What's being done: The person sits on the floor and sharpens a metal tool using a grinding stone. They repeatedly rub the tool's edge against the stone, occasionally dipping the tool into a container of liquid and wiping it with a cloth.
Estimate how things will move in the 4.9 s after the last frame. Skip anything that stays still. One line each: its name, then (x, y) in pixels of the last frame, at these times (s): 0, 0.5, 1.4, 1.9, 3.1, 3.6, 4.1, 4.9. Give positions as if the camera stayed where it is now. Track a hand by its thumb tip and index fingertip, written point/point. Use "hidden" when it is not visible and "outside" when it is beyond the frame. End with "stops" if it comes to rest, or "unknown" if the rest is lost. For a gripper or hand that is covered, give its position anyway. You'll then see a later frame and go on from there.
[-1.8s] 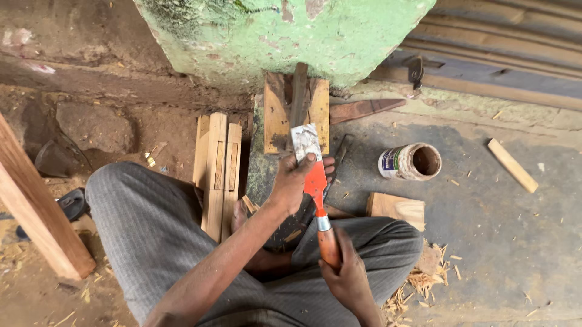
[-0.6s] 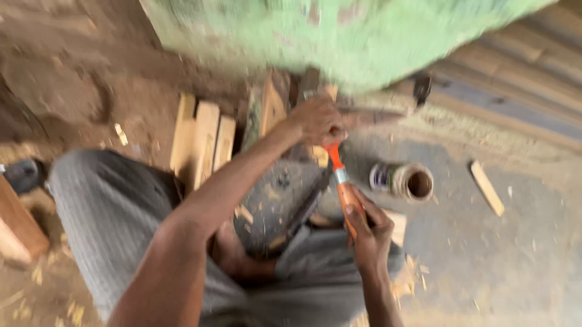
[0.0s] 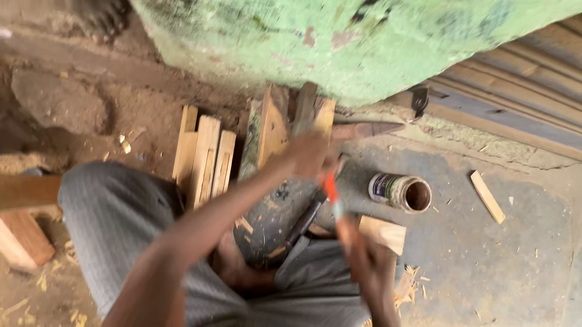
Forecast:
orange chisel with reddish-brown handle: (333, 196) (354, 193) (363, 158) (371, 155) (352, 197) (357, 200) (353, 180) (356, 181)
left hand: (327, 167)/(314, 169) (347, 171)/(341, 154) (362, 142)/(337, 145) (371, 136)/(356, 139) (348, 180)/(328, 179) (353, 179)/(331, 181) (349, 161)/(332, 162) (350, 161)/(331, 155)
right hand: (355, 235)/(349, 236) (395, 230)/(385, 215) (403, 195)/(395, 179) (311, 163)/(301, 150) (391, 234)/(381, 222) (396, 237)/(385, 218) (393, 215)/(383, 206) (396, 217)/(387, 204)

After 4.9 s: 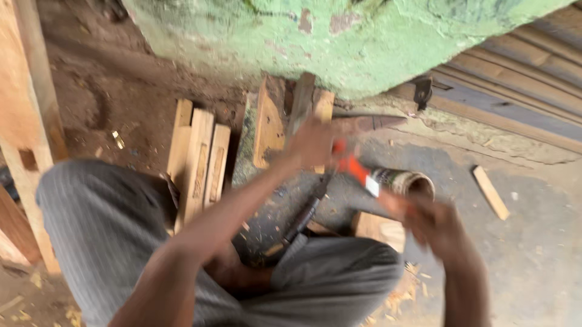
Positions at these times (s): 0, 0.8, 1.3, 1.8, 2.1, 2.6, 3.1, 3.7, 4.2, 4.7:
orange chisel with reddish-brown handle: (362, 176) (357, 180) (360, 163) (368, 147) (368, 174) (369, 191) (368, 203) (350, 212) (422, 248) (439, 213)
left hand: (357, 156)/(336, 149) (353, 155)/(338, 155) (350, 139)/(333, 148) (360, 135)/(346, 122) (348, 180)/(354, 140) (350, 195)/(351, 162) (351, 207)/(346, 181) (334, 201)/(356, 178) (312, 249)/(318, 214) (205, 261)/(199, 235)
right hand: (404, 215)/(394, 201) (396, 219)/(385, 203) (397, 201)/(390, 189) (408, 180)/(401, 161) (414, 207)/(402, 192) (417, 223)/(406, 204) (415, 229)/(402, 215) (352, 265)/(358, 242) (418, 287)/(408, 268) (468, 227)/(448, 217)

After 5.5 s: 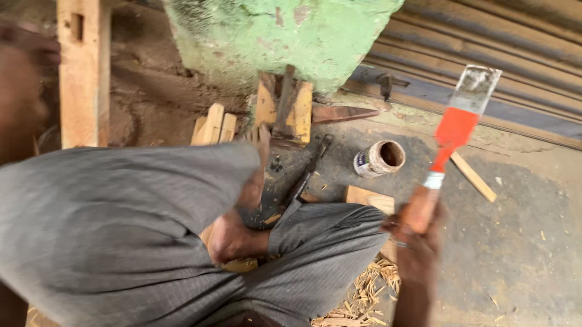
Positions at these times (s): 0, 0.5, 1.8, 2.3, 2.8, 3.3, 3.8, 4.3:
orange chisel with reddish-brown handle: (441, 160) (309, 171) (273, 161) (278, 157) (275, 167) (283, 160) (278, 159) (287, 142)
left hand: (117, 46)/(115, 43) (272, 131)/(268, 118) (250, 99)/(242, 121) (255, 106)/(259, 120) (263, 111)/(253, 129) (257, 114)/(251, 98) (267, 151)/(261, 120) (270, 136)/(266, 101)
right hand: (405, 230)/(427, 200) (299, 203)/(301, 189) (272, 189)/(270, 181) (299, 159)/(275, 173) (293, 163)/(270, 185) (283, 166)/(280, 153) (272, 158)/(268, 149) (287, 145)/(285, 145)

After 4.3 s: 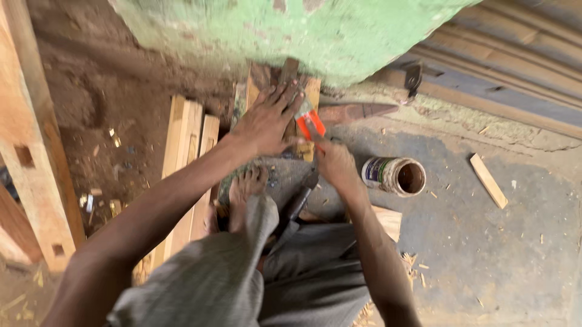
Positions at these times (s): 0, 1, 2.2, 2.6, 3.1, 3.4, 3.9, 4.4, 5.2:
orange chisel with reddish-brown handle: (321, 147) (319, 181) (323, 149) (319, 201) (316, 198) (320, 133) (333, 181) (361, 173) (352, 176)
orange chisel with yellow-brown handle: hidden hidden hidden hidden hidden hidden outside outside (293, 143)
left hand: (303, 144)/(302, 92) (300, 186)/(300, 132) (311, 152)/(309, 100) (306, 205)/(304, 148) (307, 198)/(301, 138) (314, 136)/(309, 82) (297, 166)/(282, 125) (108, 88)/(70, 40) (275, 147)/(258, 132)
right hand: (318, 147)/(315, 144) (316, 192)/(312, 162) (328, 155)/(318, 139) (320, 212)/(313, 178) (320, 193)/(310, 173) (325, 141)/(321, 140) (327, 193)/(326, 189) (369, 167)/(366, 167) (382, 188)/(396, 176)

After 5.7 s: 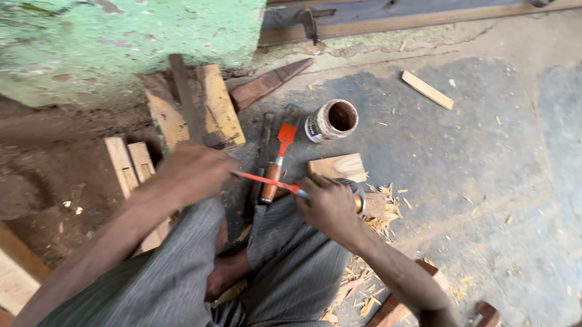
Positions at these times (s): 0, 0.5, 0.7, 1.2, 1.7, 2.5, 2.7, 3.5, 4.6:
orange chisel with yellow-brown handle: (291, 188) (367, 181) (391, 155) (349, 114) (387, 161) (234, 187) (233, 188) (202, 193) (229, 142)
dark gray sharpening stone: (186, 100) (186, 100) (186, 100) (186, 100) (186, 100) (169, 110) (167, 113) (145, 104) (145, 104)
left hand: (229, 181)/(232, 171) (236, 166)/(240, 162) (234, 171)/(238, 166) (234, 171)/(238, 168) (201, 163)/(196, 147) (208, 157)/(163, 138) (203, 161)/(162, 138) (233, 157)/(224, 153) (241, 154)/(239, 122)
right hand: (298, 195)/(300, 184) (369, 194)/(374, 182) (405, 169)/(402, 158) (367, 122)/(369, 120) (403, 171)/(401, 155) (259, 210)/(259, 185) (258, 213)/(259, 186) (236, 208)/(229, 178) (315, 130)/(297, 147)

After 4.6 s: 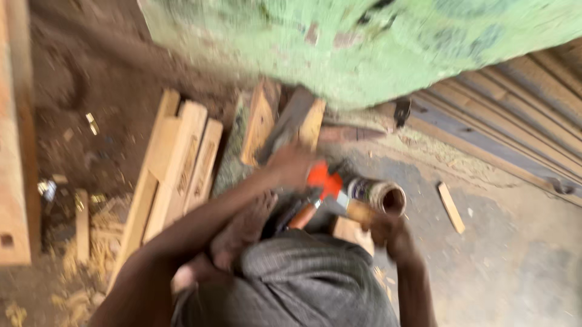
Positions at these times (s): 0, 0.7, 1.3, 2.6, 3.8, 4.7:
orange chisel with yellow-brown handle: (335, 192) (338, 166) (326, 177) (307, 204) (300, 249) (333, 173)
left hand: (310, 192)/(321, 163) (341, 152)/(329, 144) (331, 164)/(309, 154) (313, 174)/(295, 174) (308, 215)/(289, 204) (322, 177)/(334, 147)
right hand: (394, 213)/(362, 213) (365, 204)/(359, 186) (345, 217)/(342, 199) (325, 245)/(326, 227) (336, 235)/(333, 236) (357, 207)/(350, 193)

